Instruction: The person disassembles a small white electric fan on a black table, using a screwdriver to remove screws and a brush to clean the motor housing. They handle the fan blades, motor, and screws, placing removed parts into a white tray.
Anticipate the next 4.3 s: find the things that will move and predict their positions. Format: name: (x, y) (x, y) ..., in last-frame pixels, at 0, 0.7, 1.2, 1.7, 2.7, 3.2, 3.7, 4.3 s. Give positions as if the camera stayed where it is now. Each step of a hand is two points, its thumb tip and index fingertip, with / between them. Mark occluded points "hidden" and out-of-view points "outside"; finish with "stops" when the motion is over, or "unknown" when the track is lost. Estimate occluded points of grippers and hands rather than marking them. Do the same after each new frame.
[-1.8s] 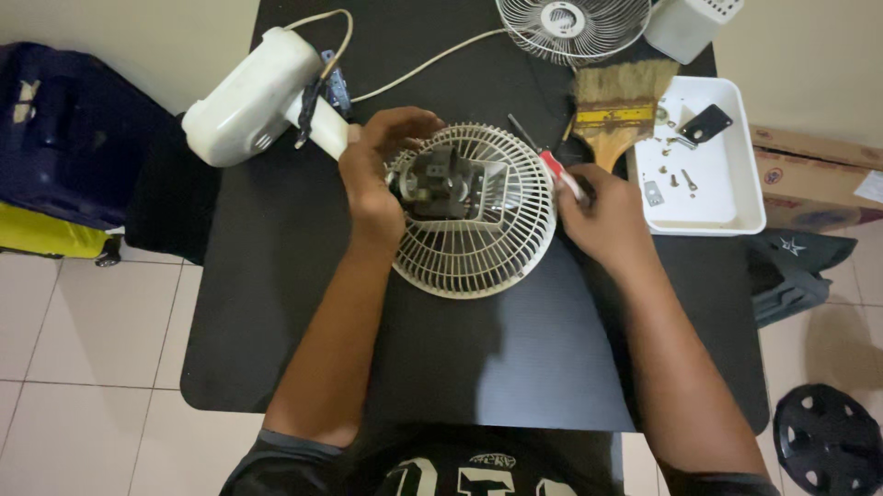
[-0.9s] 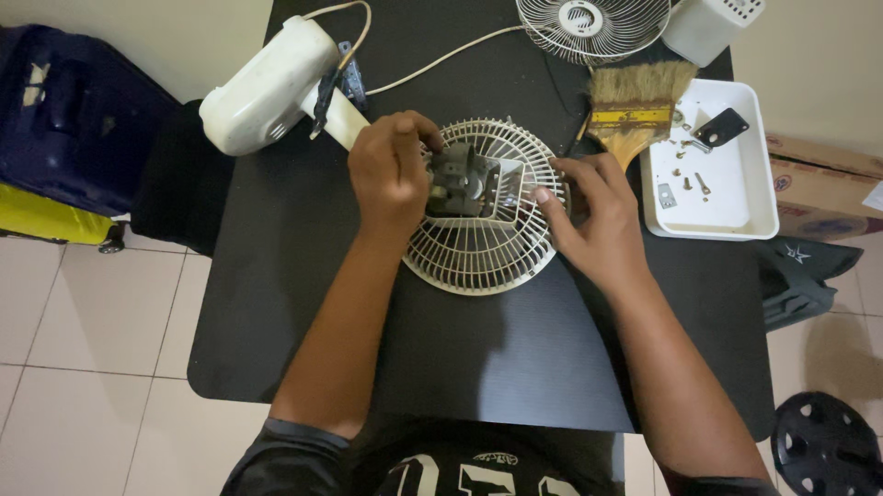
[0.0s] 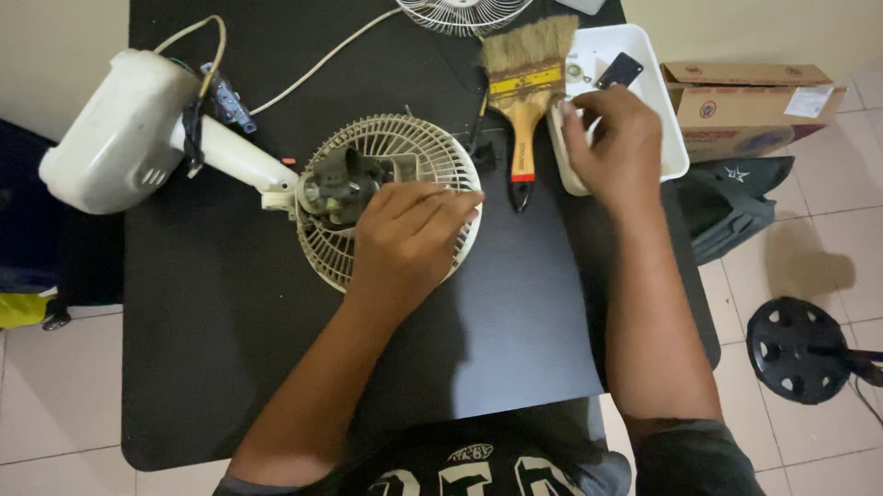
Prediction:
small metal screw: hidden hidden hidden hidden hidden hidden (586, 99) (476, 197)
left hand: (468, 208)/(474, 195) (516, 284)/(506, 264) (327, 230)/(389, 206) (342, 163)/(334, 131) (491, 225)/(493, 209) (492, 225)/(491, 218) (487, 229)/(491, 214) (469, 217)/(466, 190)
right hand: (565, 108)/(577, 109) (469, 164)/(479, 143) (473, 156)/(482, 141) (498, 142)/(508, 132) (602, 132)/(593, 117) (609, 132)/(605, 114) (591, 110)/(592, 102) (479, 200)/(483, 196)

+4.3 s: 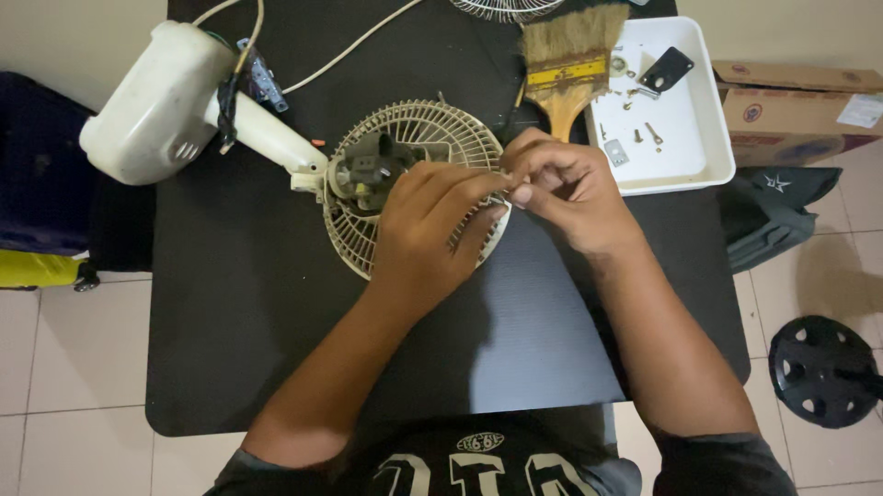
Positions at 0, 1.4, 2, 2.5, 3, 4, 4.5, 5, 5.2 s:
red and white handled screwdriver: hidden (472, 184) (484, 185) (494, 185) (553, 76) (507, 209) (498, 212) (499, 211) (493, 215)
small metal screw: (509, 189) (457, 174) (440, 163) (443, 160) (436, 170) (424, 187) (422, 194) stops
left hand: (502, 208)/(501, 180) (448, 176)/(450, 164) (434, 170)/(431, 157) (439, 163)/(434, 152) (415, 166)/(416, 156) (413, 213)/(408, 203) (424, 192)/(425, 179) (417, 189)/(418, 181) (416, 185)/(416, 185)
right hand: (511, 192)/(515, 188) (566, 127)/(571, 114) (488, 223)/(504, 164) (494, 198)/(510, 167) (599, 102)/(596, 96) (532, 216)/(538, 198) (526, 214)/(530, 196) (527, 214)/(526, 193) (517, 214)/(518, 189)

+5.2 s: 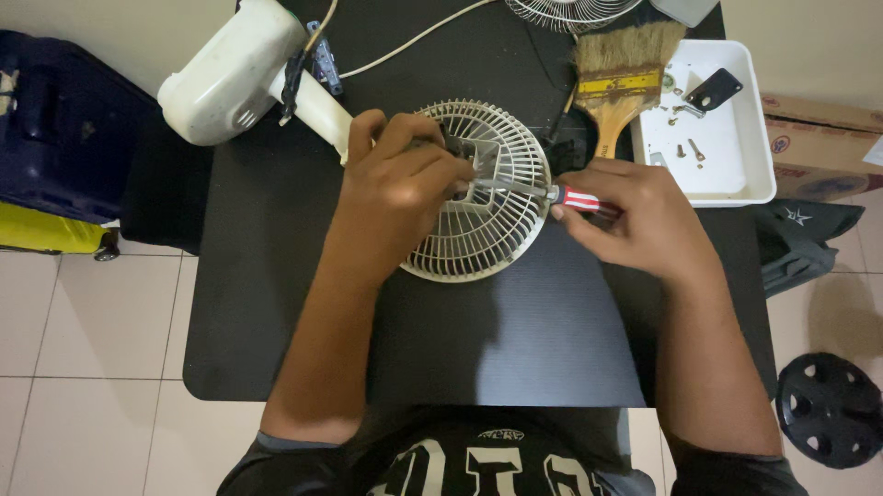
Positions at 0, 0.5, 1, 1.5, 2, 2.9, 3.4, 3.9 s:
red and white handled screwdriver: (557, 194) (546, 202) (548, 204) (548, 206) (546, 206) (539, 204) (535, 205) (552, 175)
left hand: (465, 172)/(466, 171) (469, 189)/(480, 175) (451, 189)/(474, 175) (452, 199)/(468, 175) (449, 197)/(465, 173) (453, 174)/(469, 161) (456, 187)/(483, 148) (444, 154)/(445, 96)
right hand: (556, 209)/(559, 186) (552, 221)/(559, 194) (551, 222)/(562, 194) (552, 216)/(558, 193) (549, 218)/(557, 186) (547, 216)/(556, 185) (556, 223)/(557, 189) (581, 186)/(592, 154)

